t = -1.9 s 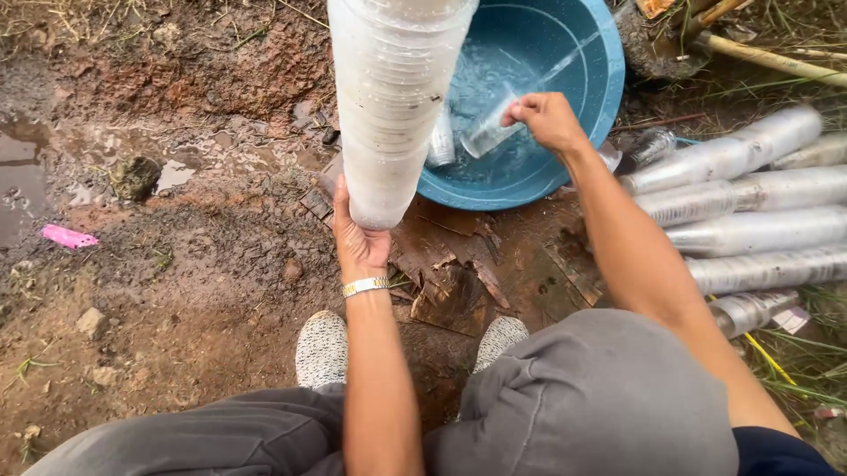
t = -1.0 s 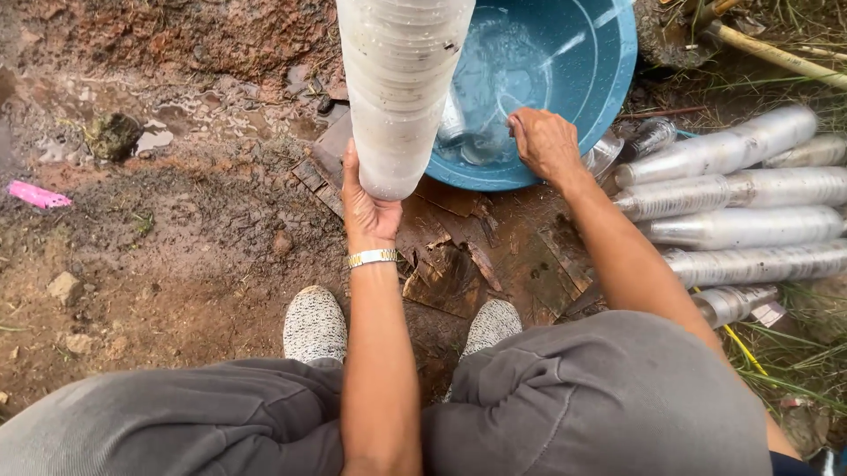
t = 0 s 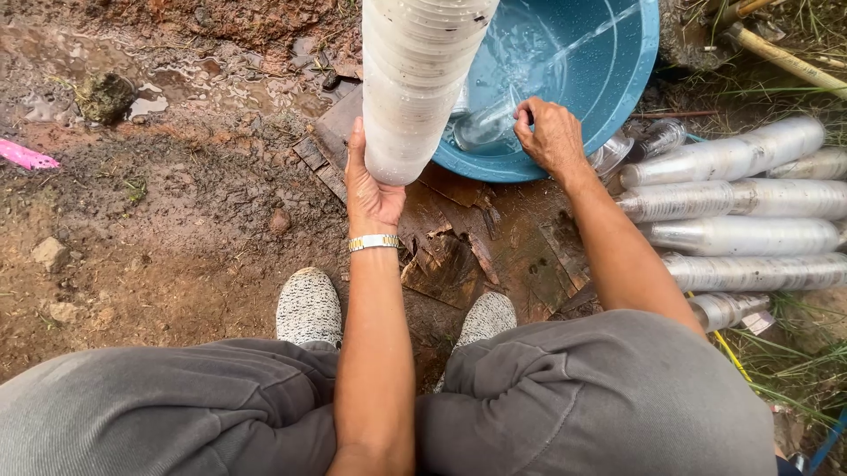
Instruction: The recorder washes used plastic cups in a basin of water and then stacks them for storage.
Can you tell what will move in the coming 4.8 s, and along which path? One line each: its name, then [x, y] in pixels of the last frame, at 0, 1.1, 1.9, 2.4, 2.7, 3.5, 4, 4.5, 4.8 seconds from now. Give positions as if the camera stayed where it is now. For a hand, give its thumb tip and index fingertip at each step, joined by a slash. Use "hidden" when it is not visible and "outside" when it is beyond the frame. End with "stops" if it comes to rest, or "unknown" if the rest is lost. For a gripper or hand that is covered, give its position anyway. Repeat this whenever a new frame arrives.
tall stack of plastic cups: [416, 79] [417, 70] [406, 72] [407, 72] [410, 71] [402, 52] [429, 46] [412, 66] [403, 75]
clear plastic cup: [487, 124] [470, 114] [462, 103] [463, 100] [463, 102] [494, 107] stops
clear plastic cup: [610, 152] [610, 152] [610, 152] [610, 152] [610, 152] [610, 149] [690, 111] [550, 116] [551, 92]
left hand: [356, 126]/[374, 110] [351, 126]/[363, 113] [345, 126]/[360, 112] [345, 127]/[359, 113] [346, 126]/[362, 113] [371, 125]/[379, 102] [384, 123]/[391, 100] [368, 123]/[380, 100] [357, 128]/[374, 108]
right hand: [523, 113]/[522, 114] [499, 112]/[497, 119] [485, 111]/[483, 105] [484, 102]/[485, 103] [484, 104]/[482, 106] [649, 147]/[645, 141] [735, 128]/[718, 125] [543, 135]/[548, 129] [541, 108]/[537, 119]

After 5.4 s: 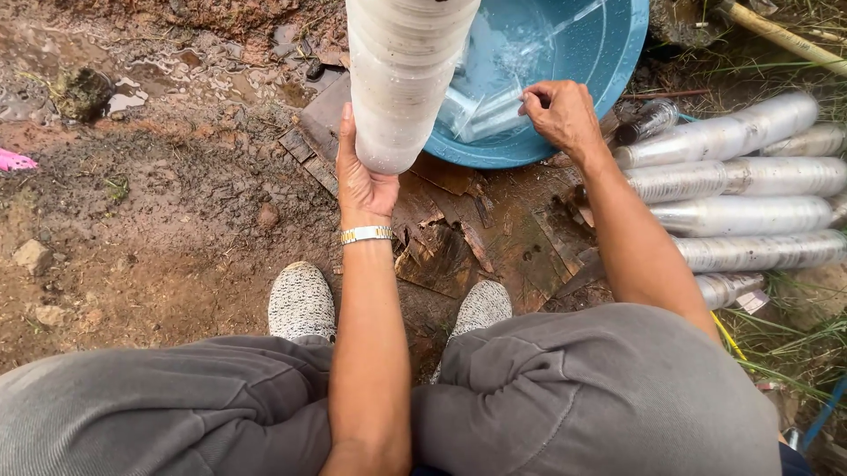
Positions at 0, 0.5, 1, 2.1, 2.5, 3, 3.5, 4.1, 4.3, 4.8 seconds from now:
tall stack of plastic cups: [404, 77] [402, 84] [401, 81] [397, 66] [400, 58] outside [396, 46] outside [262, 0] [315, 20]
clear plastic cup: [455, 108] [455, 108] [455, 108] [455, 108] [455, 108] [455, 108] [455, 108] [455, 108] [424, 47] [475, 72]
clear plastic cup: [492, 115] [479, 111] [469, 109] [471, 104] [483, 112] [665, 87] [588, 142] stops
left hand: [345, 114]/[364, 95] [344, 112]/[364, 95] [342, 112]/[365, 95] [347, 114]/[366, 96] [360, 116]/[373, 94] [373, 114]/[383, 90] [379, 107]/[410, 94] [296, 127]/[311, 103] [283, 131]/[297, 107] [303, 120]/[317, 97]
right hand: [529, 95]/[522, 95] [518, 98]/[515, 104] [514, 102]/[503, 104] [487, 107]/[497, 109] [499, 107]/[505, 113] [695, 92]/[678, 102] [646, 192]/[654, 183] [429, 60]/[445, 28] [420, 83]/[444, 52] [495, 61]/[505, 47]

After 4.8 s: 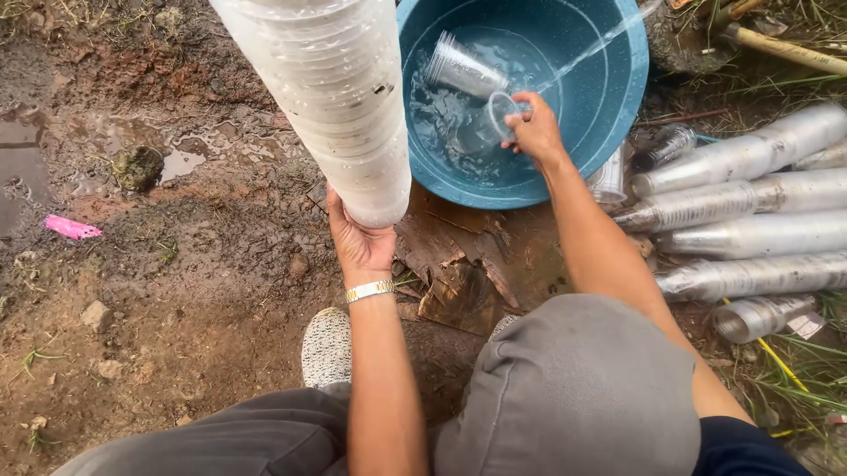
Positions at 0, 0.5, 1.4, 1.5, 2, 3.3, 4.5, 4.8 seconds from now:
tall stack of plastic cups: [337, 99] [346, 104] [359, 116] [358, 117] [363, 120] [366, 126] [360, 124] [358, 124]
clear plastic cup: [487, 126] [475, 139] [470, 135] [469, 135] [469, 134] [459, 125] [464, 122] [476, 127]
right hand: [507, 110]/[515, 95] [494, 110]/[497, 106] [496, 116]/[493, 120] [496, 116]/[492, 119] [487, 112]/[484, 117] [481, 113]/[484, 115] [491, 127]/[495, 130] [507, 112]/[506, 112]

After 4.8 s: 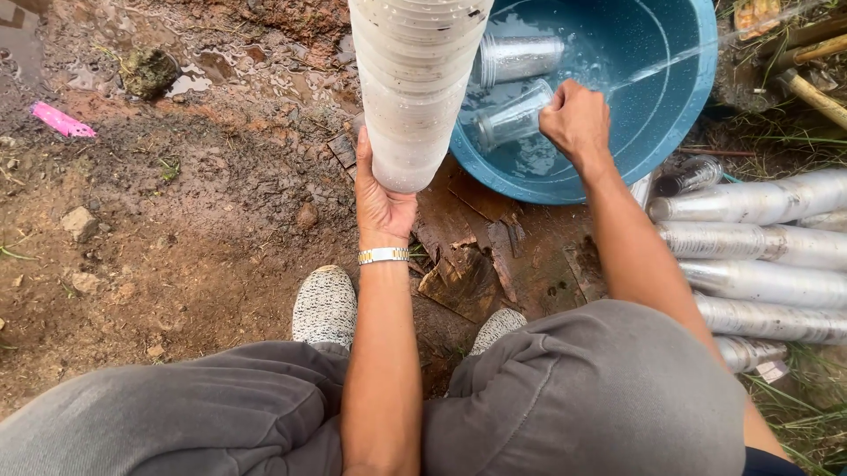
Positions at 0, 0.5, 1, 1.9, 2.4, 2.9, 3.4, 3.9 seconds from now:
clear plastic cup: [513, 116] [514, 115] [512, 120] [497, 93] [498, 95] [496, 99] [502, 108] [504, 121]
right hand: [557, 108]/[554, 107] [516, 123]/[506, 126] [497, 126]/[496, 113] [508, 103]/[509, 97] [533, 91]/[521, 92] [536, 96]/[524, 91] [546, 99]/[536, 96] [540, 116]/[538, 121]

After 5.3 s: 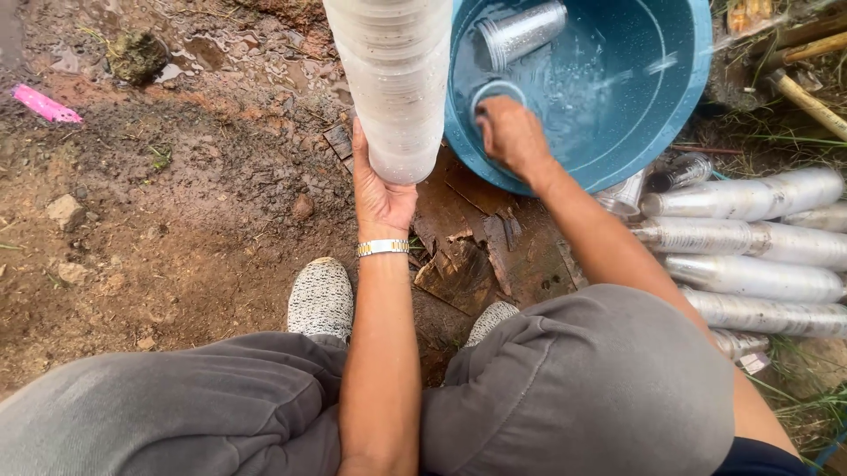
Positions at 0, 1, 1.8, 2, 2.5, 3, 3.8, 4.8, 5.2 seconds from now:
tall stack of plastic cups: [394, 82] [449, 80] [460, 75] [466, 75] [470, 74] [468, 77] [471, 80] [590, 49] [619, 59]
clear plastic cup: [498, 106] [519, 131] [531, 131] [542, 127] [548, 122] [517, 135] [536, 138] hidden hidden
left hand: [356, 129]/[367, 103] [391, 119]/[412, 102] [408, 125]/[424, 106] [412, 124]/[428, 106] [416, 127]/[430, 109] [412, 126]/[427, 106] [415, 126]/[428, 103] [455, 111]/[466, 117] [462, 110]/[472, 117]
right hand: [488, 113]/[485, 109] [544, 114]/[541, 114] [563, 126]/[553, 119] [582, 119]/[572, 118] [594, 113]/[585, 111] [531, 143]/[534, 130] [561, 139]/[550, 129] [528, 105]/[529, 97] [524, 83]/[522, 73]

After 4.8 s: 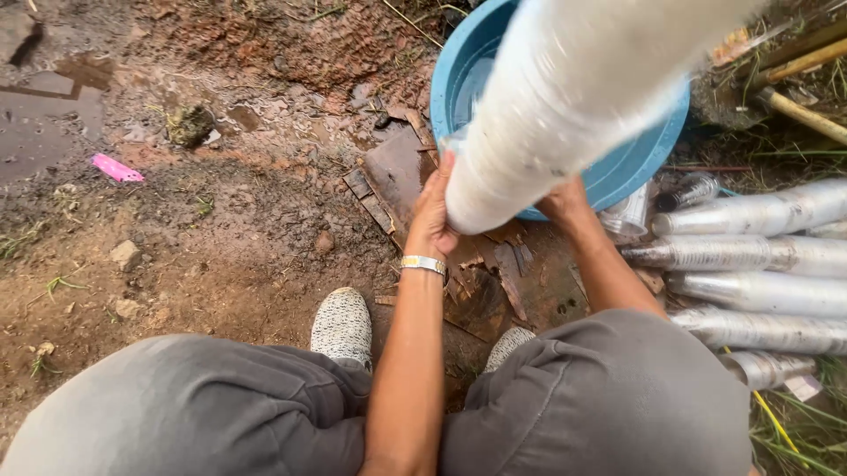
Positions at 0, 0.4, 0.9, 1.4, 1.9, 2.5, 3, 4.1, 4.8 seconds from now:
tall stack of plastic cups: [562, 95] [589, 101] [629, 101] [659, 129] [576, 104] [546, 101] [509, 96] [455, 67] [479, 70]
clear plastic cup: hidden hidden hidden hidden [626, 150] [646, 120] [636, 118] [704, 83] [717, 82]
left hand: [446, 156]/[461, 160] [453, 155]/[467, 160] [479, 161]/[490, 168] [503, 156]/[509, 179] [496, 156]/[513, 169] [501, 154]/[516, 162] [500, 157]/[512, 165] [504, 165]/[513, 160] [489, 157]/[497, 156]
right hand: [515, 146]/[517, 139] [507, 128]/[506, 119] [567, 130]/[565, 121] [553, 180]/[565, 150] [654, 145]/[640, 147] [700, 107]/[681, 125] [656, 118]/[662, 116] [718, 114]/[717, 100] [740, 118]/[731, 99]

